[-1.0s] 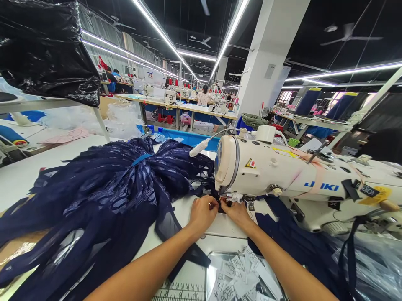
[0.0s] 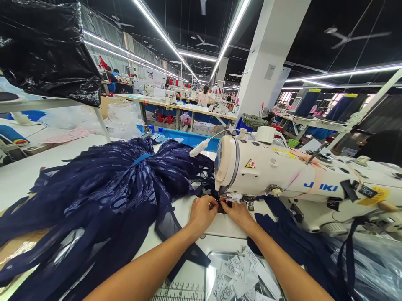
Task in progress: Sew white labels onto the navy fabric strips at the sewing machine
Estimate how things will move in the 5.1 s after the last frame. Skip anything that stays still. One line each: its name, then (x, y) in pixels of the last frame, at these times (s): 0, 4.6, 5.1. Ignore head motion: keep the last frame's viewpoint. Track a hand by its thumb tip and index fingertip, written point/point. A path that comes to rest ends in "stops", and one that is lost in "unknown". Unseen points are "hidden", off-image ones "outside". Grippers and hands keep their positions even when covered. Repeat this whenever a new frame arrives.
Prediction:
navy fabric strip: (219, 206) hidden (231, 206)

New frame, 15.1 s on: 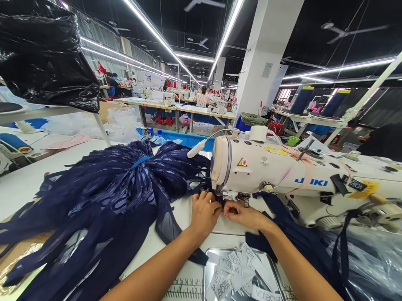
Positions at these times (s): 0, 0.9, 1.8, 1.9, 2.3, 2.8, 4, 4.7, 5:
navy fabric strip: (221, 203) (229, 205) (226, 204) (227, 204) (227, 204) (226, 203) (214, 198) (215, 202) (212, 202)
navy mesh fabric piece with strap: (170, 228) (170, 228) (170, 228) (170, 228) (170, 228) (170, 228) (170, 228) (170, 228) (175, 222)
left hand: (218, 207)/(222, 208) (212, 205)/(214, 209) (215, 211)/(219, 206) (216, 211)/(221, 206) (216, 213)/(217, 208) (208, 195)/(207, 194) (200, 191)/(196, 194) (202, 198)/(203, 199) (202, 215)/(203, 213)
right hand: (228, 214)/(226, 217) (241, 193)/(241, 197) unknown

